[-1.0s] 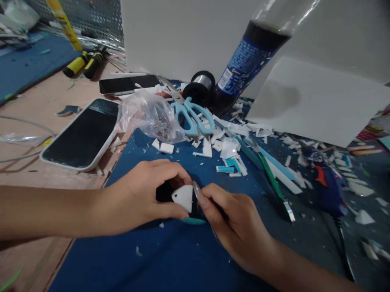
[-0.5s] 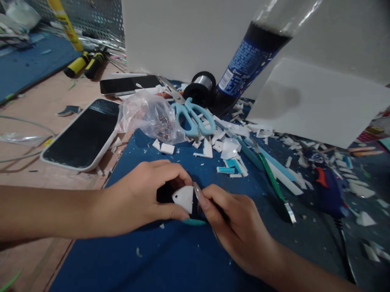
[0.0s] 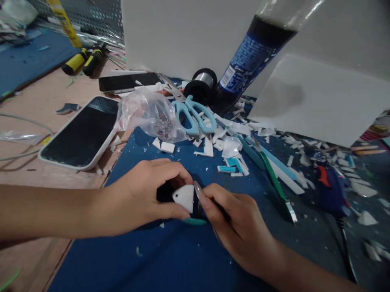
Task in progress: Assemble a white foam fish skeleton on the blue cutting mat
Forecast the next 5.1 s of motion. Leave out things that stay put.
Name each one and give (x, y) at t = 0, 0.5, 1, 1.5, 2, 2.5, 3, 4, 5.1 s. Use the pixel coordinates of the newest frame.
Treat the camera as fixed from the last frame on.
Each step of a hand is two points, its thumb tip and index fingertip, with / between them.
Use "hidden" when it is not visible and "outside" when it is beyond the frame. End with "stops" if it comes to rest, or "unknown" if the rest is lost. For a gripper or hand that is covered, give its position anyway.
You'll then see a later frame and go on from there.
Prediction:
white foam fish head: (185, 197) (185, 197) (184, 197) (184, 196) (184, 184) (184, 178) (180, 173) stops
left hand: (190, 211)/(191, 189) (190, 210)/(190, 188) (191, 209)/(191, 189) (191, 211)/(189, 189) (186, 192)/(187, 176) (185, 185)/(189, 170) (179, 178)/(188, 165) (181, 185)/(188, 156) (183, 182)/(189, 157)
right hand: (202, 194)/(207, 215) (200, 195)/(205, 214) (201, 195)/(207, 216) (210, 194)/(205, 202) (282, 172)/(278, 129) outside/(240, 252) (257, 172)/(251, 157) (253, 168)/(244, 156) (250, 173)/(257, 160)

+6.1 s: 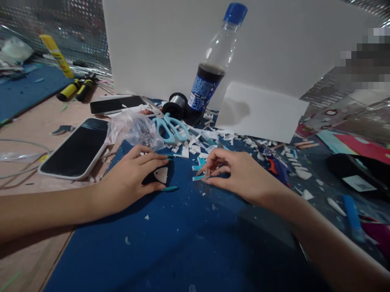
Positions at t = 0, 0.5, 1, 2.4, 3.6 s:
left hand: (164, 181)/(169, 161) (163, 183)/(168, 160) (164, 179)/(167, 159) (177, 202)/(182, 181) (173, 203)/(181, 178)
right hand: (206, 177)/(209, 171) (216, 166)/(221, 158) (214, 164)/(218, 157) (172, 200)/(186, 184) (173, 200)/(167, 193)

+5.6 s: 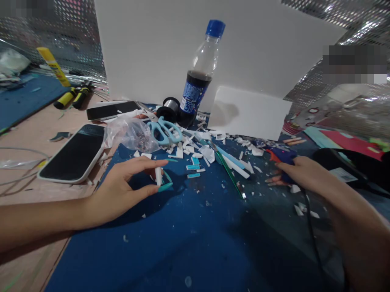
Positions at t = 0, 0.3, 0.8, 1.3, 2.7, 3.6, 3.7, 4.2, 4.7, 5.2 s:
blue hot glue gun: (282, 157) (277, 142) (248, 160) (244, 172) (234, 180) (234, 180) (233, 180) (247, 164) (265, 160) (264, 164)
left hand: (158, 183)/(166, 163) (160, 182)/(168, 157) (162, 183)/(169, 153) (163, 185)/(170, 158) (165, 192)/(174, 162) (165, 191)/(173, 160) (165, 190)/(173, 159) (163, 183)/(169, 153) (164, 184)/(170, 157) (165, 191)/(175, 161)
right hand: (272, 157)/(284, 167) (270, 152)/(274, 161) (231, 168)/(242, 182) (221, 176)/(245, 181) (221, 188)/(231, 187) (223, 186)/(231, 185) (224, 187)/(231, 185) (226, 174)/(248, 171) (257, 161)/(266, 175) (241, 153)/(247, 167)

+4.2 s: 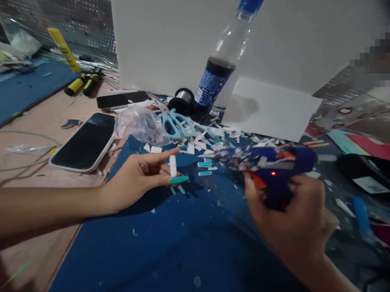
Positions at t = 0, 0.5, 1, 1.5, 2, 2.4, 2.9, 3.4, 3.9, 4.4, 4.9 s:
white foam fish head: hidden hidden hidden hidden (165, 172) (167, 171) (175, 220) (175, 217) (173, 195) (172, 186) (170, 185)
wide white and blue foam strip: (173, 166) (174, 169) (177, 178) (174, 189) (188, 172) (190, 163) (181, 179) (180, 186) stops
blue hot glue gun: (268, 166) (284, 163) (284, 168) (284, 173) stops
left hand: (176, 180)/(183, 148) (176, 182)/(183, 153) (179, 189)/(190, 158) (175, 204)/(194, 169) (173, 187)/(172, 132) (166, 173)/(171, 137) (176, 233)/(186, 174) (175, 226)/(183, 175) (174, 199)/(176, 158) (171, 186)/(171, 152) (171, 187)/(173, 153)
right hand: (244, 176)/(270, 174) (275, 163)/(283, 179) (263, 154)/(268, 169) (168, 169)/(180, 186) (190, 156)/(203, 174) (194, 152)/(206, 167) (183, 165)/(194, 178) (180, 173)/(186, 182) (204, 156)/(194, 172) (187, 183)/(189, 201) (190, 185)/(198, 197)

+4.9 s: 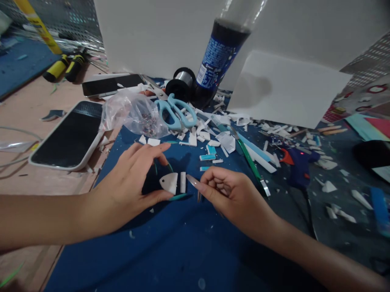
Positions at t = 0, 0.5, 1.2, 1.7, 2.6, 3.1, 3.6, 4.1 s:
left hand: (170, 184)/(172, 146) (170, 184)/(174, 150) (168, 185)/(174, 152) (173, 188)/(176, 161) (171, 185)/(174, 168) (169, 190)/(166, 159) (161, 192)/(165, 164) (163, 191)/(166, 163)
right hand: (193, 182)/(202, 194) (195, 180)/(204, 194) (195, 180)/(205, 193) (194, 182)/(204, 193) (194, 184)/(204, 194) (195, 195)/(198, 170) (192, 198)/(194, 172) (192, 195)/(195, 171)

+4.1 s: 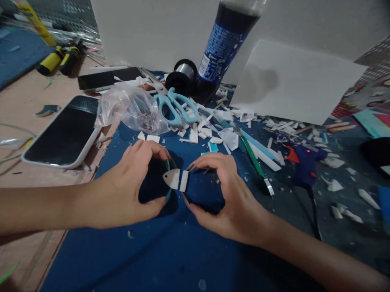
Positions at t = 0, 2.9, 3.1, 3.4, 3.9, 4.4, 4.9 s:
narrow white and blue foam strip: hidden hidden hidden hidden (209, 144) (169, 126) (176, 140)
blue hot glue gun: (305, 163) (317, 153) (327, 151) (317, 143) (322, 167) (278, 128) (257, 148)
left hand: (162, 190)/(166, 161) (212, 159)/(213, 146) (213, 158)/(221, 147) (223, 132)/(224, 133) (203, 147)/(210, 121) (175, 136)/(181, 106) (181, 148)/(189, 124)
right hand: (192, 194)/(196, 170) (302, 154)/(307, 167) (313, 150)/(312, 171) (308, 152)/(318, 173) (292, 163)/(306, 175) (255, 138)/(266, 152) (231, 154)/(254, 159)

